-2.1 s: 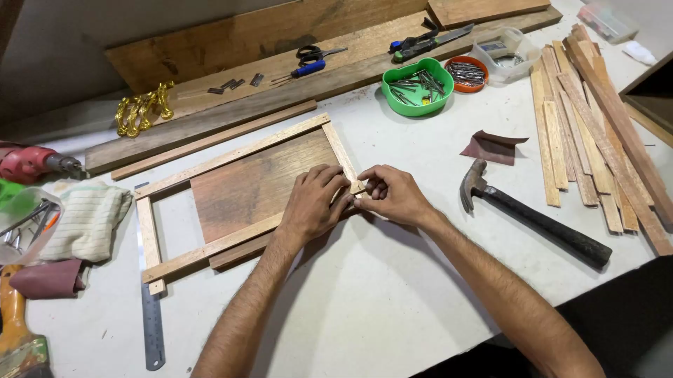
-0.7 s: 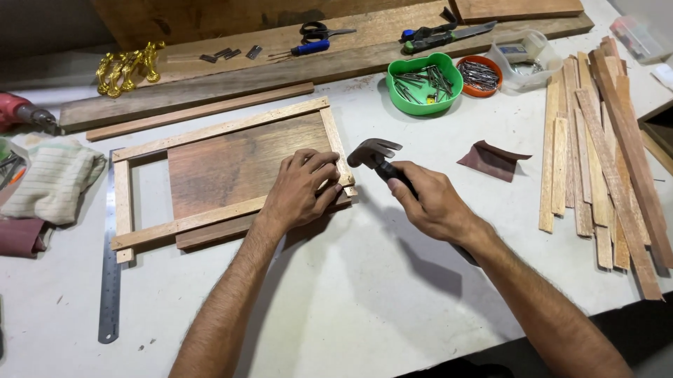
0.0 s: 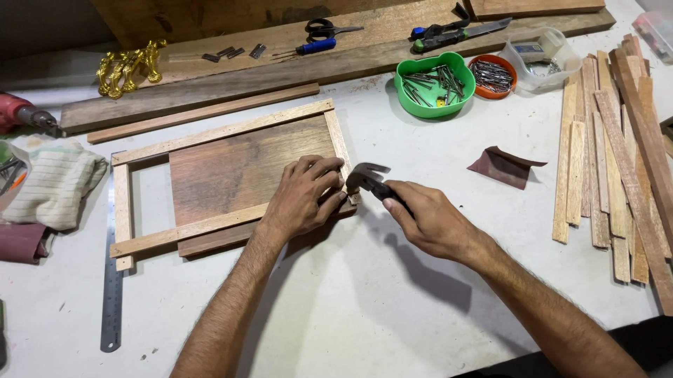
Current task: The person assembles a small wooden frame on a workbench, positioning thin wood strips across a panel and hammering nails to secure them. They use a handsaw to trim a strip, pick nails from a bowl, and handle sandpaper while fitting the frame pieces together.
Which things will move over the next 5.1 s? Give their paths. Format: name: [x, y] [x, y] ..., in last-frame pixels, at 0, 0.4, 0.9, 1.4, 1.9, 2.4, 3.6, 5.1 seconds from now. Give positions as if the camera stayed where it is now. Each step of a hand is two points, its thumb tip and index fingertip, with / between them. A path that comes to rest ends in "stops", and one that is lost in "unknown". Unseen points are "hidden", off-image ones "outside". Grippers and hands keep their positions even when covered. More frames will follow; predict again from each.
claw hammer with black handle: [412, 208] [411, 204] [419, 201] [422, 199] [442, 202] [448, 199] stops
rectangular wooden frame: [231, 181] [233, 179] [234, 177] [236, 176] [237, 179] [246, 173] [292, 164] [257, 157]
left hand: [343, 196]/[335, 191] [345, 196]/[336, 189] [344, 196]/[335, 182] [346, 197]/[339, 180] [345, 201]/[334, 189] [293, 187]/[283, 173] [167, 198]/[151, 199] [551, 195]/[576, 181]
right hand: [388, 203]/[383, 192] [388, 197]/[384, 188] [398, 191]/[394, 182] [406, 189]/[407, 174] [411, 190]/[418, 171] [388, 166]/[389, 147] [270, 215]/[262, 204] [579, 211]/[596, 193]

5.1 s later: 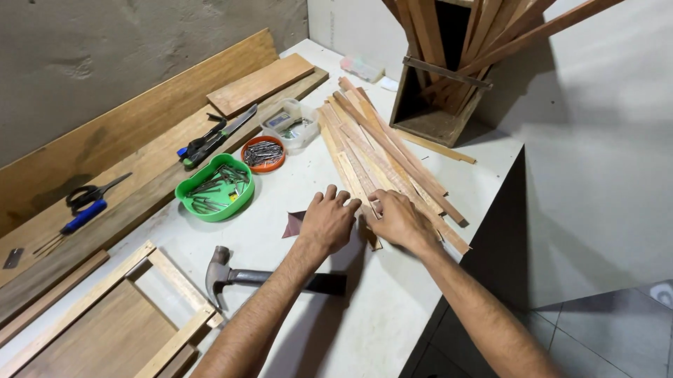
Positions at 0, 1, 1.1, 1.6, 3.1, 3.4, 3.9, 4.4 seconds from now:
short pale wood strip: [357, 194] [292, 189] [278, 195] [188, 282] [366, 189] [365, 186] [236, 235] outside
left hand: [345, 222]/[353, 201] [300, 196]/[274, 178] [288, 202]/[267, 185] [203, 308]/[196, 255] [365, 193]/[351, 174] [363, 192]/[349, 171] [238, 241]/[215, 212] outside
right hand: [371, 220]/[374, 198] [328, 228]/[329, 215] [316, 234]/[316, 222] [258, 280]/[245, 280] [375, 208]/[369, 204] [373, 206]/[368, 202] [255, 260]/[253, 254] outside

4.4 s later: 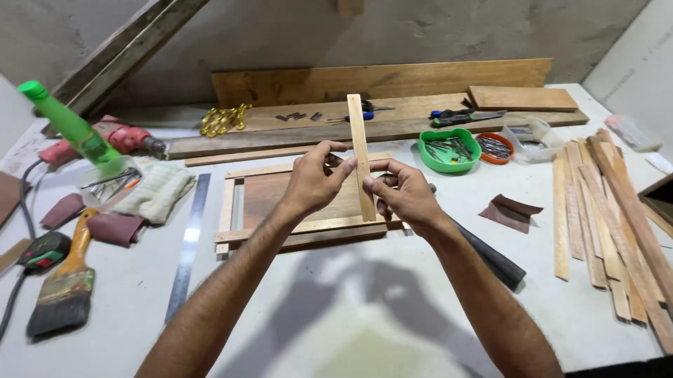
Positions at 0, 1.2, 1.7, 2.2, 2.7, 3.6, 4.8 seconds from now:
rectangular wooden frame: [311, 200] [325, 206] [325, 207] [321, 203] [322, 206] [326, 209] [326, 211]
short pale wood strip: [362, 158] [325, 193] [326, 195] [333, 198] [325, 204] [327, 210] [328, 211]
left hand: [354, 162]/[344, 149] [273, 180]/[281, 163] [275, 174]/[280, 168] [270, 175]/[278, 166] [272, 175]/[280, 167] [310, 170]/[313, 164] [313, 171]/[314, 164]
right hand: [367, 180]/[362, 174] [331, 196]/[331, 185] [333, 197]/[334, 188] [327, 196]/[326, 179] [316, 203]/[321, 187] [316, 197]/[328, 181] [319, 199]/[327, 183]

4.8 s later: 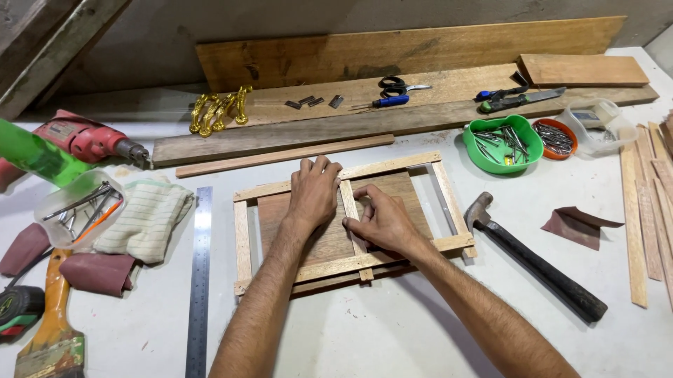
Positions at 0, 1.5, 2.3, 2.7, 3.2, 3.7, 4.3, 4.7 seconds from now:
claw hammer with black handle: [530, 258] [530, 258] [530, 258] [530, 258] [530, 258] [521, 265] [479, 219] [409, 227]
small metal nail: hidden hidden hidden [594, 147] [643, 185] [552, 227] [371, 189] [318, 206]
left hand: [339, 180]/[338, 169] [558, 177]/[566, 164] [539, 143]/[556, 136] [572, 148]/[584, 134] [650, 191]/[655, 186] [550, 228]/[546, 226] [373, 191]/[369, 190] [321, 207]/[318, 207]
right hand: [351, 221]/[357, 197] [630, 204]/[626, 195] [577, 152]/[568, 148] [595, 151]/[598, 150] [637, 191]/[637, 194] [508, 268]/[515, 244] [443, 211]/[459, 213] [394, 222]/[399, 215]

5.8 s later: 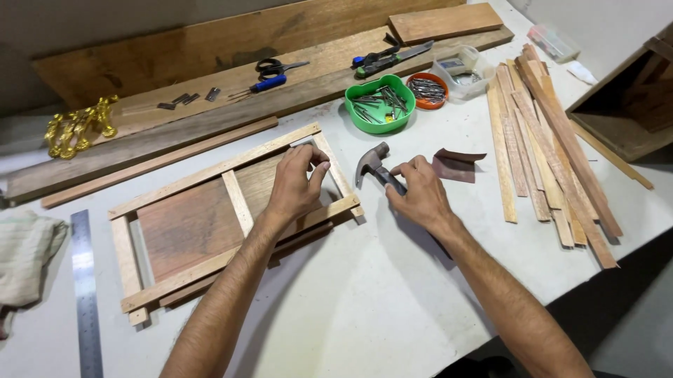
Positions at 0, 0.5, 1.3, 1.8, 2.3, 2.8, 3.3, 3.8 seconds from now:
rectangular wooden frame: [233, 213] [249, 210] [251, 211] [249, 211] [248, 212] [247, 210] stops
short pale wood strip: [240, 208] [229, 225] [220, 215] [225, 216] [229, 218] [231, 215] stops
left hand: [327, 165]/[323, 165] [245, 197]/[241, 191] [238, 211]/[236, 200] [238, 210]/[236, 202] [240, 212]/[236, 197] [242, 211]/[233, 188] stops
right hand: [388, 188]/[396, 174] [266, 187]/[264, 168] [246, 192]/[234, 168] [245, 192]/[231, 168] [241, 188]/[233, 171] [230, 168]/[222, 164] stops

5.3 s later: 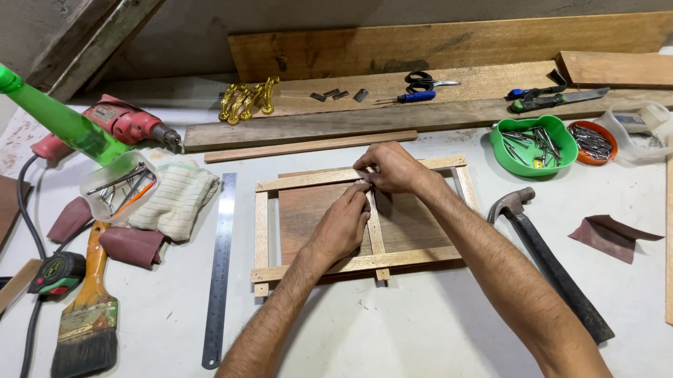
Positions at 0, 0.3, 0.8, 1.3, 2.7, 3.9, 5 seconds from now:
claw hammer with black handle: [547, 260] [547, 260] [547, 260] [549, 266] [404, 171] [399, 175] [417, 205]
small metal nail: hidden hidden hidden hidden [347, 162] [359, 170] [357, 172]
left hand: [368, 214]/[366, 199] [368, 214]/[365, 199] [414, 200]/[410, 198] [524, 207]/[518, 203] [347, 163]/[345, 162] [359, 172]/[356, 172] [357, 173]/[355, 172]
right hand: [363, 179]/[357, 168] [361, 173]/[358, 165] [454, 174]/[447, 149] [517, 253]/[538, 229] [372, 168]/[392, 157] [361, 175]/[389, 163] [384, 183]/[388, 180]

